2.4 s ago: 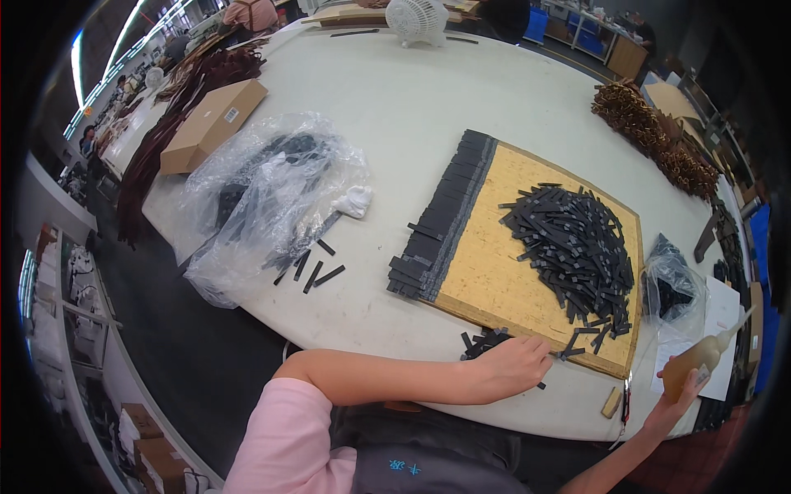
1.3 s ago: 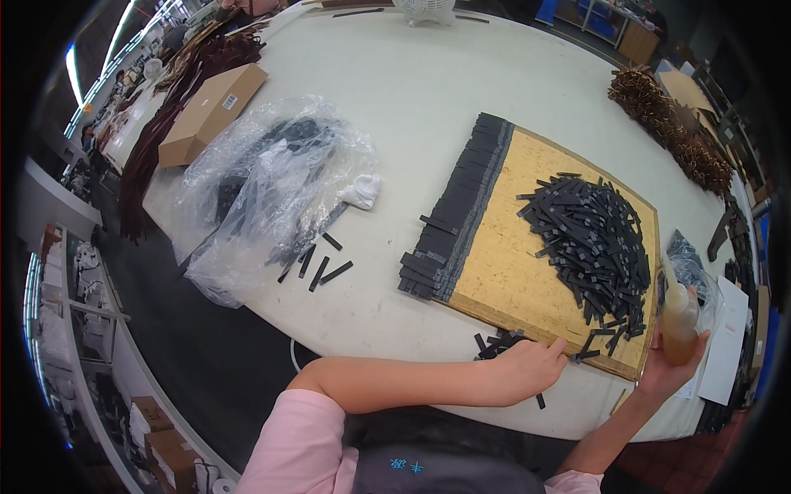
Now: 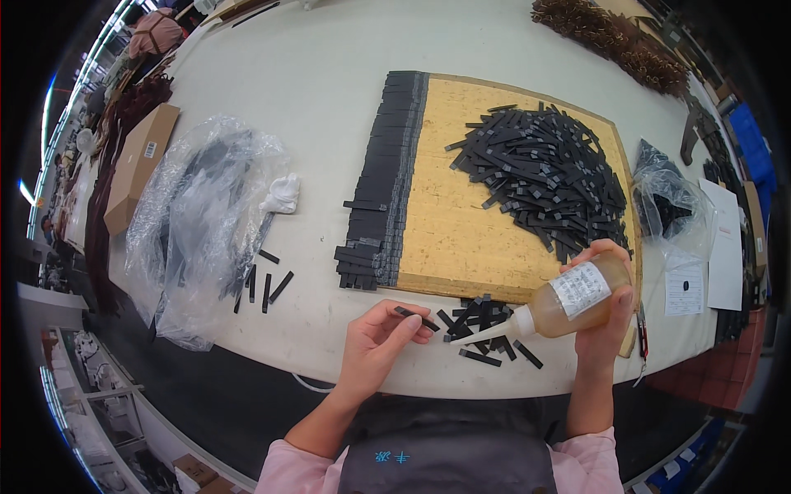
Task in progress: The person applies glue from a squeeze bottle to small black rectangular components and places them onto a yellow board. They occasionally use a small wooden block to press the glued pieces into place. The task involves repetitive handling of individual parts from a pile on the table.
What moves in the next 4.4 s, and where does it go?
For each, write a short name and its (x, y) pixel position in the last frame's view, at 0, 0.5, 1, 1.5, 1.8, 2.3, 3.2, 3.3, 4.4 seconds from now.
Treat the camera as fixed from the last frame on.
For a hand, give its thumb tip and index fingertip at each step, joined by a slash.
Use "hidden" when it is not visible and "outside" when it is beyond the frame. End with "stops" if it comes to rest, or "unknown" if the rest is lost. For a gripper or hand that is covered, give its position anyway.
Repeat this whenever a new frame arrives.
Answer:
glue squeeze bottle: (571, 300) (582, 316) (594, 293) (597, 287) (573, 322) (522, 328) (541, 361) (535, 362) (581, 292)
small black rectangular strip: (417, 319) (390, 333) (451, 328) (466, 329) (463, 335) (447, 326) hidden hidden (428, 324)
left hand: (418, 322)/(421, 313) (387, 337)/(387, 330) (455, 336)/(462, 324) (465, 334)/(469, 328) (461, 340)/(466, 334) (439, 336)/(443, 327) (466, 331)/(469, 325) (466, 332)/(470, 326) (423, 325)/(427, 316)
right hand: (628, 289)/(594, 243) (620, 334)/(619, 267) (648, 282)/(626, 246) (645, 265)/(606, 248) (604, 282)/(559, 288) (562, 270)/(510, 290) (551, 316)/(506, 342) (547, 315)/(502, 342) (632, 295)/(612, 231)

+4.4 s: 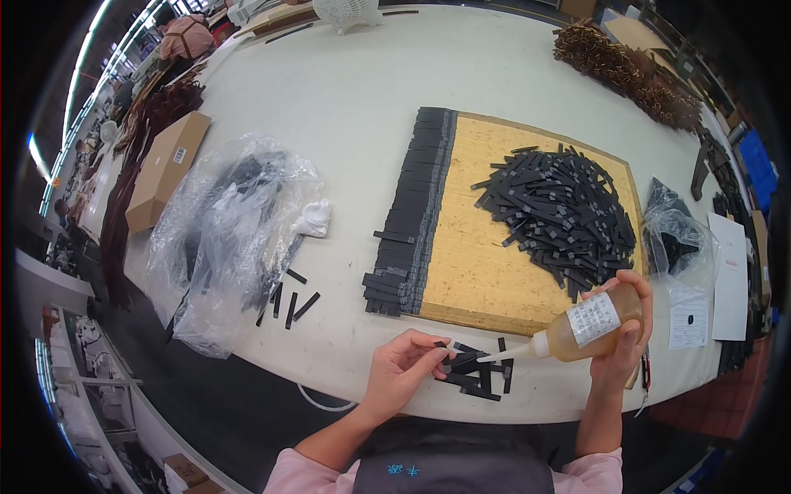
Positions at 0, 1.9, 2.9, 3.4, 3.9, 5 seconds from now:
glue squeeze bottle: (588, 325) (578, 336) (582, 335) (578, 334) (578, 339) (632, 334)
small black rectangular strip: (445, 351) (450, 350) (451, 348) (451, 349) (452, 348) (419, 364)
left hand: (440, 351)/(444, 343) (451, 348)/(445, 353) (452, 346)/(446, 352) (454, 347)/(447, 351) (453, 347)/(445, 351) (428, 364)/(416, 362)
right hand: (634, 328)/(620, 269) (621, 318)/(609, 296) (624, 316)/(608, 295) (618, 317)/(607, 296) (618, 316)/(603, 295) (655, 300)/(627, 285)

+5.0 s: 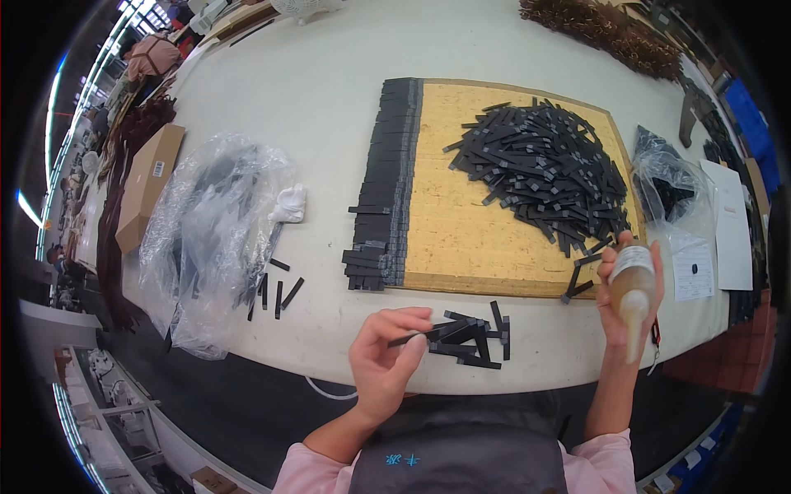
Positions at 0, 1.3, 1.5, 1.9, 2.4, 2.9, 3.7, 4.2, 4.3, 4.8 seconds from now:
glue squeeze bottle: (633, 287) (571, 280) (571, 282) (580, 281) (568, 283) (574, 282) (584, 282) (569, 283) stops
small black rectangular strip: (407, 338) (448, 317) stops
left hand: (417, 338)/(403, 336) (433, 319)/(420, 350) (433, 318)/(421, 348) (432, 317)/(425, 345) (431, 318)/(425, 346) (432, 316)/(428, 343) stops
right hand: (654, 248)/(621, 234) (613, 251)/(592, 235) stops

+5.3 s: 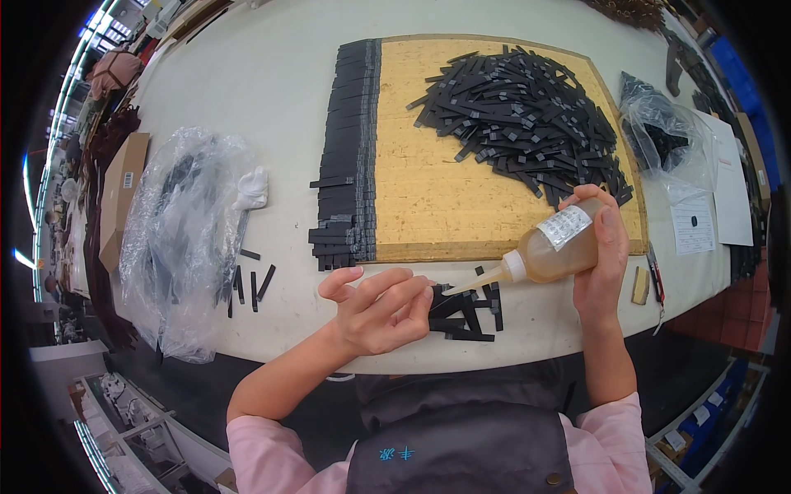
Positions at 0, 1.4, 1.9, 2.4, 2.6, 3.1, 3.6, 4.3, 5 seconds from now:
glue squeeze bottle: (559, 243) (559, 241) (560, 239) (555, 248) (582, 243) (613, 180) (599, 203) (597, 204) (688, 225)
small black rectangular strip: (435, 288) (433, 289) (431, 289) (432, 291) (418, 289) (273, 171) (331, 161) (336, 174) (333, 174)
left hand: (412, 286)/(416, 315) (412, 287)/(411, 318) (411, 289)/(413, 314) (410, 290)/(414, 312) (400, 284)/(406, 298) (277, 182)/(267, 179) (326, 167)/(320, 164) (329, 178)/(325, 179) (446, 311)/(468, 299)
right hand: (606, 208)/(580, 190) (605, 204)/(578, 188) (603, 203)/(576, 189) (594, 207)/(569, 194) (622, 198)/(590, 186) (663, 163)/(638, 142) (648, 180)/(626, 156) (647, 180)/(625, 158) (737, 248)/(719, 201)

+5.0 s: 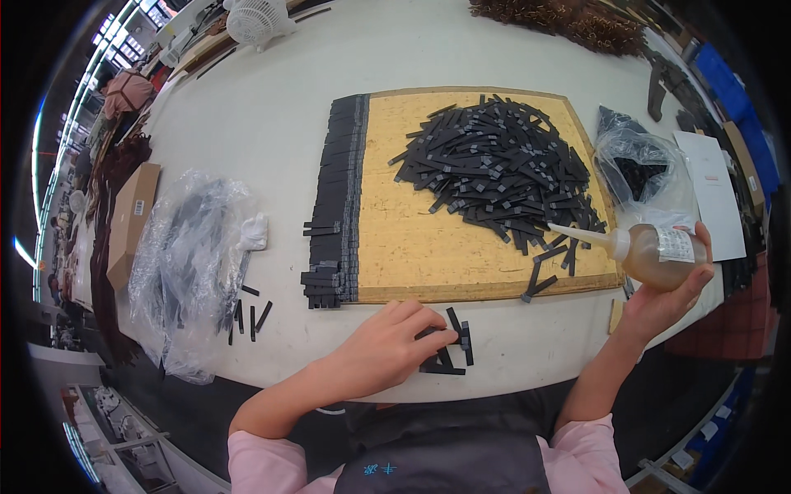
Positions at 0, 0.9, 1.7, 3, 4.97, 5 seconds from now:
glue squeeze bottle: (659, 253) (508, 275) (488, 292) (546, 291) (535, 290) (535, 290)
small black rectangular strip: (433, 333) (428, 330) (432, 328) (403, 330) stops
left hand: (420, 347)/(438, 336) (421, 323)/(423, 324) (432, 328)/(436, 317) (408, 326)/(399, 330) stops
right hand: (711, 268)/(693, 224) (521, 234)/(458, 263) (494, 239)/(440, 281) (587, 265)/(572, 239) (576, 262)/(559, 243) unknown

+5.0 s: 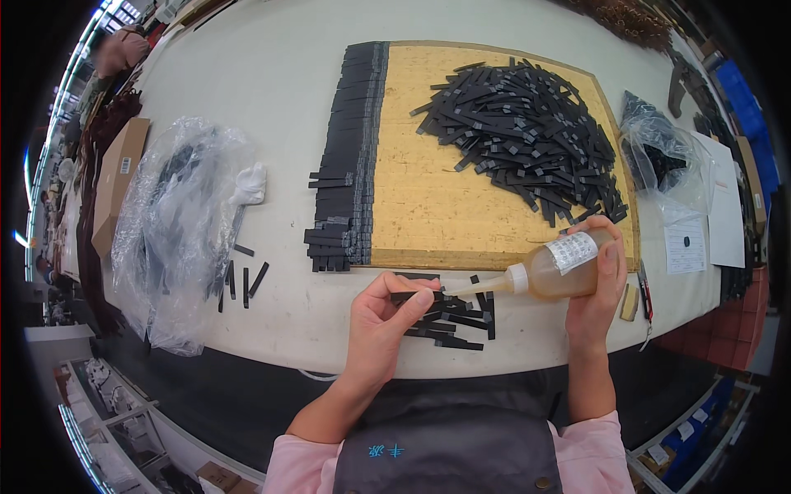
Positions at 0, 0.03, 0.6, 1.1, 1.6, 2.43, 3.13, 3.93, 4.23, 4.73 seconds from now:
glue squeeze bottle: (564, 266) (564, 265) (567, 264) (580, 270) (568, 266) (559, 267) (647, 241) (566, 262) (563, 259) (559, 265)
small black rectangular strip: (418, 296) (417, 296) (418, 296) (418, 296) (416, 295) (418, 296) (412, 304) (434, 302) stops
left hand: (425, 294)/(414, 300) (425, 293)/(414, 299) (426, 292)/(417, 297) (424, 292)/(417, 296) (420, 292)/(411, 297) (424, 295)/(416, 295) (400, 306)/(398, 317) (419, 300)/(416, 325) (420, 296)/(410, 329) (418, 293)/(416, 320)

